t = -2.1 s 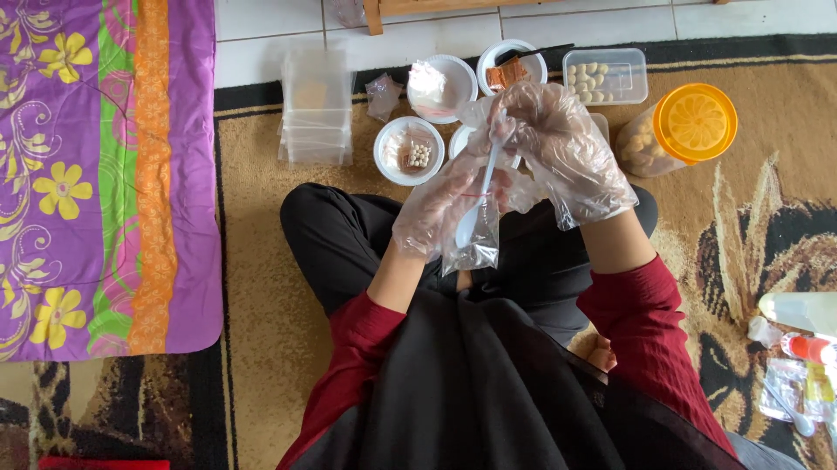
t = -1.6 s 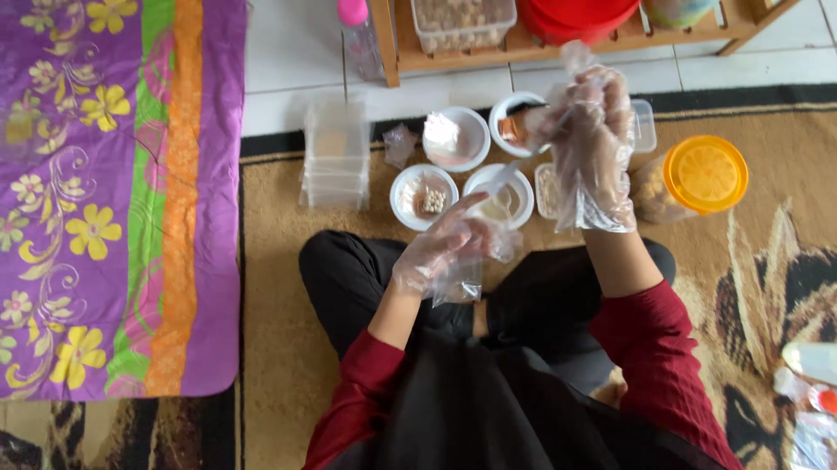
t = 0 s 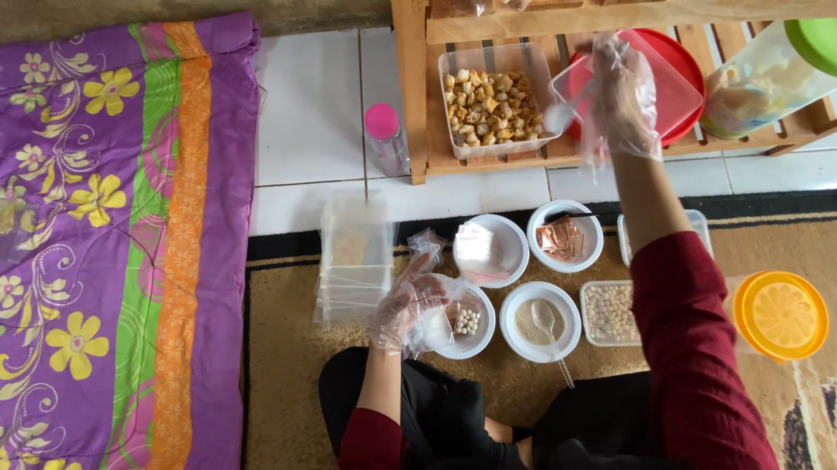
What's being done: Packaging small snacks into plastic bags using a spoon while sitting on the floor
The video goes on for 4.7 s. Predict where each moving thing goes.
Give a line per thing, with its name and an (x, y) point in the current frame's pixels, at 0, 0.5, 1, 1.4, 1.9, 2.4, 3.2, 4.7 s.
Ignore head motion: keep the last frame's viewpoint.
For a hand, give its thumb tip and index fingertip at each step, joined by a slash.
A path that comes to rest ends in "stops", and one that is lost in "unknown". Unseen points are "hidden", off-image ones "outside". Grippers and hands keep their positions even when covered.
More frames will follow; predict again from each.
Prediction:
white plastic spoon: (570, 110) (523, 91) (508, 95) (500, 80) (498, 78) (503, 85) (517, 71) (719, 443)
small clear zip bag: (435, 320) (432, 314) (434, 315) (433, 316) (431, 316) (432, 315) (437, 314) outside
golden snack piece: hidden hidden hidden hidden hidden hidden (492, 64) (639, 457)
left hand: (410, 294)/(431, 255) (411, 290)/(430, 252) (413, 292)/(431, 253) (416, 294)/(434, 253) (417, 294)/(433, 255) (421, 292)/(435, 253) (428, 287)/(442, 249) outside/(675, 469)
right hand: (604, 35)/(580, 57) (539, 68)/(537, 67) (533, 90)/(538, 89) (521, 89)/(527, 74) (524, 78)/(529, 72) (529, 76)/(535, 73) (545, 73)/(565, 79) (810, 422)/(827, 405)

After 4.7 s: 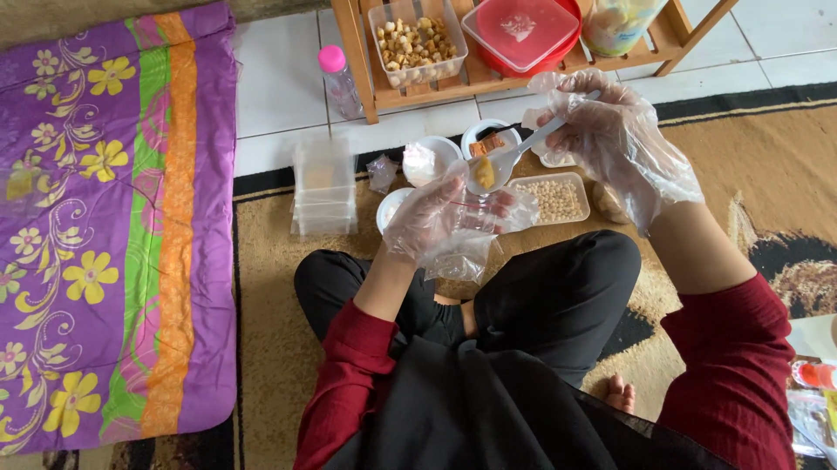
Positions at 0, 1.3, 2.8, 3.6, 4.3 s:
white plastic spoon: (523, 145) hidden (429, 35) (435, 97) (450, 198)
small clear zip bag: (466, 238) (467, 209) (385, 193) (415, 188) (443, 252)
golden snack piece: (484, 172) (464, 225) hidden hidden hidden
golden snack piece: hidden hidden (411, 35) (410, 125) (443, 264)
left hand: (458, 179)/(499, 166) (452, 184)/(477, 139) (373, 176)/(383, 164) (377, 156)/(430, 149) (421, 208)/(469, 185)
right hand: (557, 105)/(564, 92) (482, 174)/(474, 166) (453, 27)/(449, 27) (467, 43)/(462, 60) (467, 160)/(461, 171)

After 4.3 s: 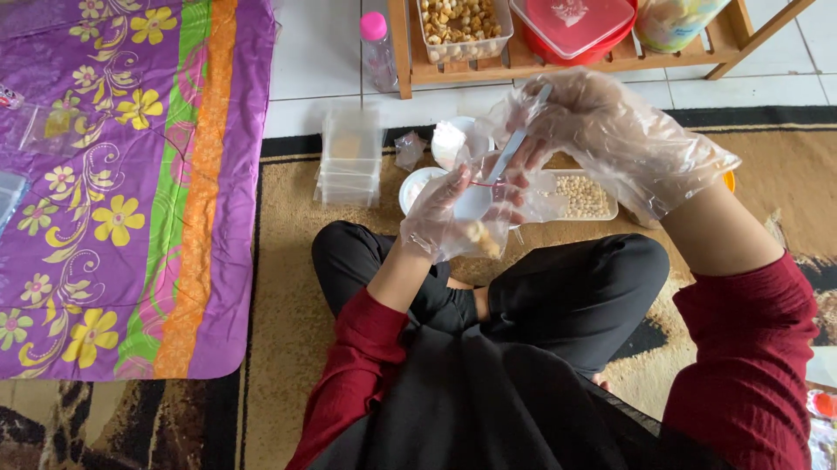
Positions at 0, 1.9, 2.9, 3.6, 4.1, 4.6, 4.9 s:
white plastic spoon: (498, 163) (473, 14) (452, 5) outside (481, 38) (511, 166) (526, 95)
small clear zip bag: (479, 222) (423, 156) (421, 165) (423, 163) (442, 145) (484, 215) (468, 215)
golden snack piece: hidden hidden hidden outside (452, 59) (491, 230) hidden
left hand: (464, 173)/(514, 157) (410, 134)/(436, 133) (412, 142)/(437, 139) (414, 139)/(438, 138) (416, 103)/(459, 92) (487, 161)/(522, 152) (464, 165)/(502, 153)
right hand: (522, 125)/(514, 136) (500, 3)/(500, 14) outside/(472, 2) outside (527, 12)/(511, 10) (530, 125)/(516, 135) (556, 51)/(550, 64)

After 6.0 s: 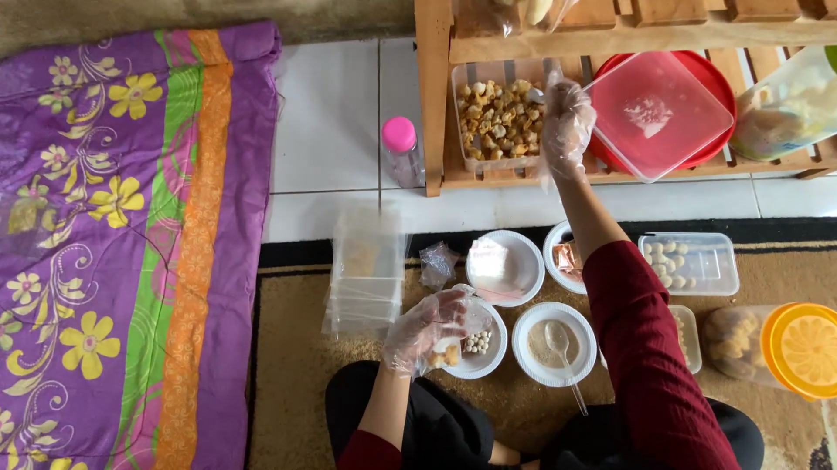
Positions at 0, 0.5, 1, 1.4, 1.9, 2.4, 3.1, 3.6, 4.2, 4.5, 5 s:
white plastic spoon: (540, 97) (540, 102) (536, 99) (520, 105) (525, 99) (535, 95) (514, 110) (526, 99) (558, 276) (607, 455) outside
small clear zip bag: (447, 337) (446, 336) (445, 335) (446, 334) (445, 334) (444, 335) (445, 335) (446, 336) (498, 395) outside outside
pale round snack piece: hidden hidden hidden hidden hidden hidden (492, 112) (500, 93) (516, 301) outside outside
left hand: (432, 305)/(465, 295) (435, 309)/(465, 295) (434, 309)/(463, 293) (437, 308)/(466, 294) (438, 308)/(465, 294) (439, 308)/(464, 293) (440, 309)/(464, 294) (435, 307)/(465, 294) (479, 339)/(526, 320) (540, 444)/(582, 413) outside
right hand: (553, 86)/(544, 93) (556, 107)/(551, 117) (549, 99)/(552, 87) (565, 98)/(554, 90) (555, 101)/(554, 88) (562, 97)/(557, 83) (542, 109)/(535, 106) (567, 96)/(562, 98) (614, 241)/(604, 241) (653, 395)/(650, 410) outside

